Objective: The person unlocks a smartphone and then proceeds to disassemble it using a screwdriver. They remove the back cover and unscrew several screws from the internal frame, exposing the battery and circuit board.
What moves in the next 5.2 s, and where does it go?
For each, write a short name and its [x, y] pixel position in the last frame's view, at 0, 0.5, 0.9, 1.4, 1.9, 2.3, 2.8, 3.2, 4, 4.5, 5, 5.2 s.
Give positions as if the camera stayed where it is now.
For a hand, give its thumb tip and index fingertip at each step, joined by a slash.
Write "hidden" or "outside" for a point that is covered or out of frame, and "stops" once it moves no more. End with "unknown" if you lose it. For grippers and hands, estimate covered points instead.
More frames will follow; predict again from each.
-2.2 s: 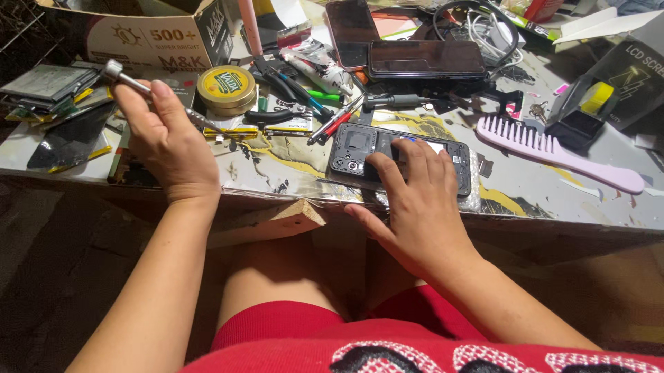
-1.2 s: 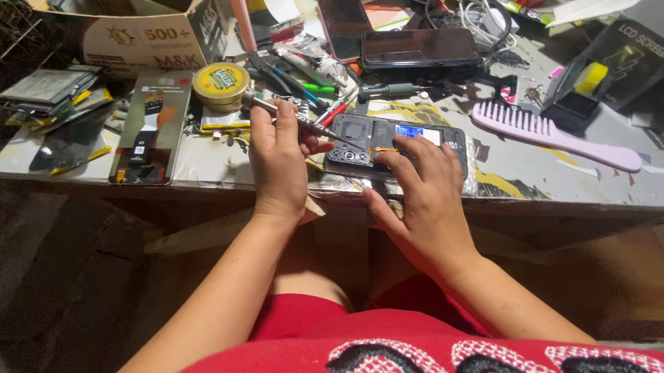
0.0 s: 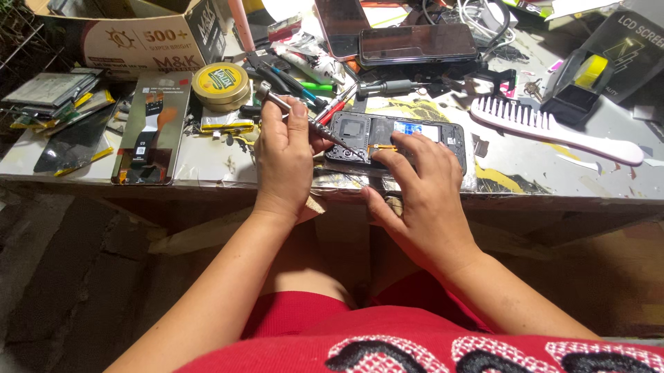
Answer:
silver precision screwdriver: [309, 122] [360, 98] [377, 97] [370, 115] [368, 130] [367, 140] [370, 138] [376, 124] [361, 127] [371, 132] [373, 114] [366, 114]
left hand: [298, 102]/[304, 107] [374, 101]/[358, 77] [392, 105]/[381, 87] [374, 88]/[373, 79] [374, 121]/[383, 104] [361, 129]/[351, 112] [375, 121]/[359, 107] [375, 111]/[408, 74] [371, 114]/[369, 74] [381, 129]/[381, 81] [367, 102]/[405, 89] [372, 101]/[395, 83]

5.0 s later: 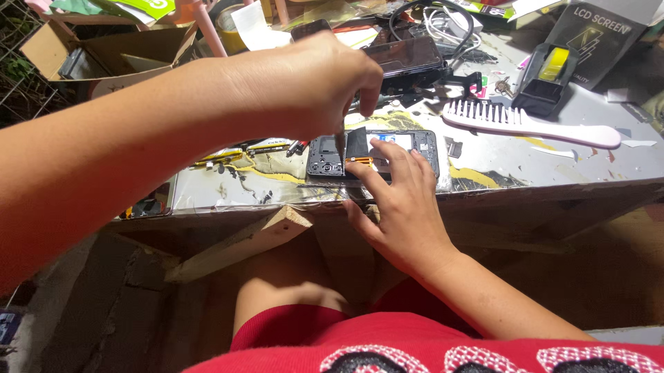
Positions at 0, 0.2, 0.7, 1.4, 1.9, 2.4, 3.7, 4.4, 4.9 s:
silver precision screwdriver: [340, 133] [336, 133] [291, 82] [137, 142] [178, 144] [270, 131] [273, 136] [274, 135] [284, 122]
left hand: [333, 123]/[365, 107] [339, 121]/[358, 102] [287, 82]/[288, 73] [117, 115]/[114, 126] [167, 117]/[159, 131] [241, 110]/[251, 123] [253, 114]/[257, 121] [259, 114]/[253, 114] [283, 101]/[270, 102]
right hand: [348, 203]/[352, 166] [349, 205]/[352, 166] [343, 210]/[342, 158] [347, 189]/[343, 106] [354, 197]/[353, 122] [339, 193]/[338, 165] [335, 195]/[339, 163] [330, 181]/[328, 157] [332, 181]/[331, 157]

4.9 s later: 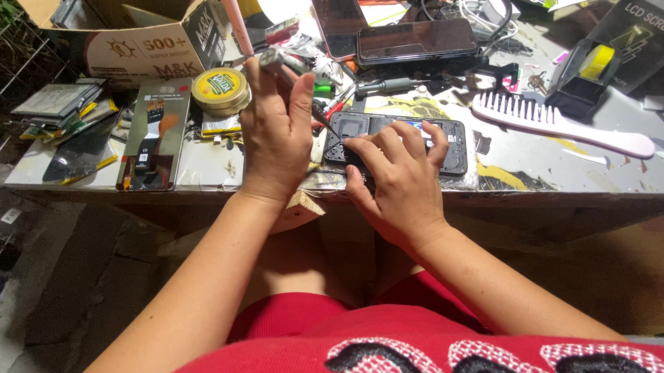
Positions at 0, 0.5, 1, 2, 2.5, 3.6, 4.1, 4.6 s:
silver precision screwdriver: [305, 99] [320, 85] [333, 100] [338, 96] [321, 90] [328, 114] [329, 125] [329, 124]
left hand: [306, 75]/[290, 74] [336, 89]/[326, 50] [339, 100]/[310, 59] [325, 100]/[331, 74] [335, 100]/[303, 83] [321, 99]/[301, 82] [325, 115]/[304, 96] [316, 108]/[315, 83]

